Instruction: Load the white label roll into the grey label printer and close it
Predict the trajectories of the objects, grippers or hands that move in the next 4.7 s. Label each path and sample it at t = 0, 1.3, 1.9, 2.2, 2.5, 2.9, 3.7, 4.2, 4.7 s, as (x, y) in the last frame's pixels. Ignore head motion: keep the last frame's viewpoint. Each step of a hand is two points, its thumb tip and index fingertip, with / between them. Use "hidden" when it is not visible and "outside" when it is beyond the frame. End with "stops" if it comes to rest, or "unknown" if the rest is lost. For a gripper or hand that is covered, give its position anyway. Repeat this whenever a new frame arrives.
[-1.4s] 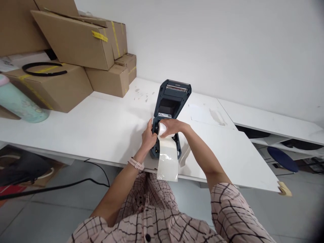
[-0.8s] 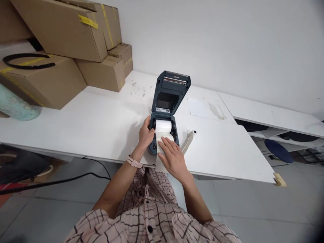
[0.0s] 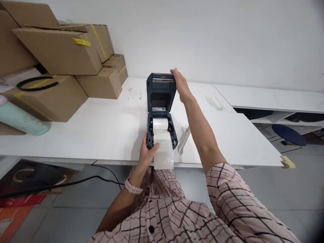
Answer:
grey label printer: (161, 117) (161, 130) (162, 132) (162, 133) (162, 133) (162, 131) (163, 127) (162, 118) (162, 116)
left hand: (159, 142)/(147, 132) (156, 153)/(151, 152) (166, 160)/(159, 165) (164, 160)/(159, 164) (150, 147)/(146, 139) (152, 145)/(147, 135) (147, 139)/(146, 128) (151, 127)/(148, 119) (151, 129)/(150, 121)
right hand: (176, 67)/(169, 69) (173, 136)/(174, 129) (162, 141)/(161, 132) (156, 141)/(158, 138) (159, 147)/(163, 136) (170, 145)/(177, 132) (187, 137)/(182, 127) (169, 93)/(180, 78) (156, 131)/(149, 116)

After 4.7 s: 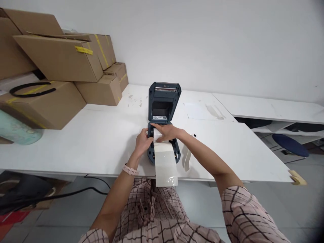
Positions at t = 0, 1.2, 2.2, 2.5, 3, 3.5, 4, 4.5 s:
grey label printer: (163, 126) (162, 127) (163, 125) (162, 125) (162, 125) (162, 125) (165, 137) (164, 137)
large white label roll: (160, 134) (183, 124) stops
small white label roll: (194, 136) (193, 141) (161, 139) stops
left hand: (151, 139)/(150, 130) (151, 138)/(149, 129) (154, 137)/(148, 128) (157, 137)/(151, 127) (157, 136)/(151, 126) (161, 155)/(146, 141) (145, 147)/(137, 135) (159, 143)/(152, 133)
right hand: (157, 141)/(150, 124) (194, 145)/(189, 137) (166, 160)/(159, 151) (169, 160)/(160, 154) (168, 162)/(160, 153) (194, 96)/(192, 81) (182, 137)/(174, 130) (173, 147)/(178, 133)

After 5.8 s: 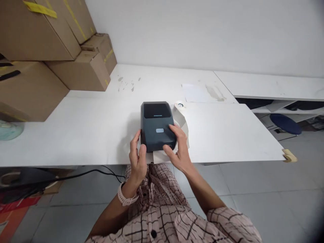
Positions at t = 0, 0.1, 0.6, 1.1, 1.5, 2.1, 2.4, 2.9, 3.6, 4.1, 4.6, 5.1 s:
grey label printer: (158, 126) (159, 124) (157, 113) (157, 110) (157, 111) (155, 112) (155, 112) (157, 113) (155, 113) (155, 110) (155, 110) (157, 125)
large white label roll: (180, 108) (180, 108) (180, 108) (180, 108) (180, 108) (180, 108) (181, 109) (177, 102) (155, 122) stops
small white label roll: (156, 125) (156, 125) (156, 125) (155, 125) (208, 121) (188, 123) stops
left hand: (141, 143)/(139, 130) (140, 138)/(137, 123) (149, 124)/(142, 112) (145, 126)/(141, 108) (145, 126)/(141, 109) (146, 126)/(140, 110) (146, 126)/(140, 110) (146, 127)/(141, 111) (144, 126)/(142, 111) (160, 142)/(163, 131) (164, 165)/(166, 150) (138, 154)/(132, 141)
right hand: (164, 143)/(169, 126) (175, 139)/(179, 120) (178, 87)/(183, 64) (149, 124)/(152, 127) (206, 128)/(201, 116) (191, 125)/(186, 118) (188, 115)/(184, 103) (174, 109)/(167, 103) (154, 158)/(147, 138) (156, 155)/(151, 145) (176, 55)/(171, 45) (172, 132)/(163, 124)

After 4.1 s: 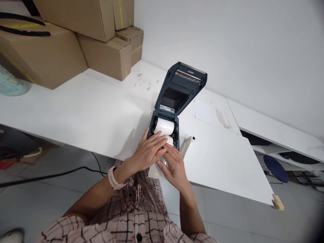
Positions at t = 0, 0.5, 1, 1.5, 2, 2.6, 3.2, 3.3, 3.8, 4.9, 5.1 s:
grey label printer: (168, 117) (168, 117) (165, 132) (162, 133) (162, 134) (162, 131) (162, 132) (163, 133) (164, 133) (170, 126) (168, 120)
left hand: (165, 150)/(170, 140) (160, 174)/(168, 160) (143, 156)/(142, 142) (158, 140)/(152, 124) (155, 142)/(148, 124) (157, 169)/(148, 176) (158, 168)/(145, 176) (158, 168)/(145, 177) (146, 159)/(144, 156) (150, 131)/(150, 112) (157, 121)/(152, 103)
right hand: (156, 162)/(155, 150) (214, 75)/(208, 64) (183, 146)/(176, 134) (178, 146)/(183, 136) (176, 146)/(182, 136) (175, 144)/(182, 134) (170, 139)/(183, 124) (170, 138)/(184, 123) (173, 145)/(184, 134) (193, 142)/(199, 126) (194, 111)/(208, 96)

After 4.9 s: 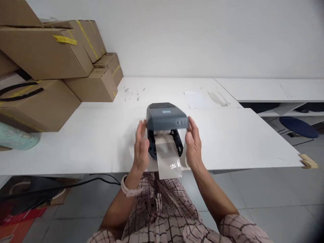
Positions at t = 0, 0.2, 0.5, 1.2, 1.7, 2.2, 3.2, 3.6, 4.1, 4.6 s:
grey label printer: (166, 126) (163, 121) (163, 118) (162, 120) (162, 119) (162, 119) (162, 118) (162, 118) (162, 118) (166, 127)
large white label roll: (162, 133) (162, 133) (160, 128) (187, 112) (181, 115) stops
small white label roll: (193, 129) (193, 129) (193, 129) (193, 129) (193, 129) (192, 125) (163, 132) stops
left hand: (145, 137)/(140, 121) (151, 126)/(143, 112) (153, 134)/(148, 118) (153, 134)/(148, 118) (153, 134)/(148, 118) (153, 134)/(148, 118) (156, 132)/(148, 117) (158, 130)/(148, 117) (163, 156)/(147, 139) (149, 155)/(144, 142)
right hand: (185, 132)/(188, 116) (175, 105)/(184, 88) (157, 123)/(154, 111) (184, 117)/(185, 92) (189, 115)/(188, 106) (186, 131)/(175, 122) (165, 158)/(158, 150) (165, 158)/(158, 150) (184, 110)/(181, 94) (190, 103)/(171, 101)

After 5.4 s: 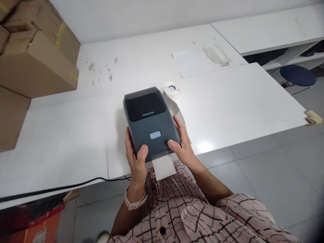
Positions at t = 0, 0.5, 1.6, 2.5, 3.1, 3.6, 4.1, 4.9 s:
grey label printer: (150, 125) (152, 123) (148, 131) (149, 128) (145, 108) (145, 105) (145, 106) (143, 109)
small white label roll: (149, 127) (149, 127) (149, 127) (149, 127) (149, 127) (148, 124) (195, 112) (190, 99)
right hand: (166, 139)/(174, 116) (167, 138)/(174, 116) (155, 150)/(151, 137) (177, 154)/(187, 119) (145, 52)/(145, 20) (143, 124)/(147, 125) (198, 116)/(178, 97) (188, 104)/(186, 96)

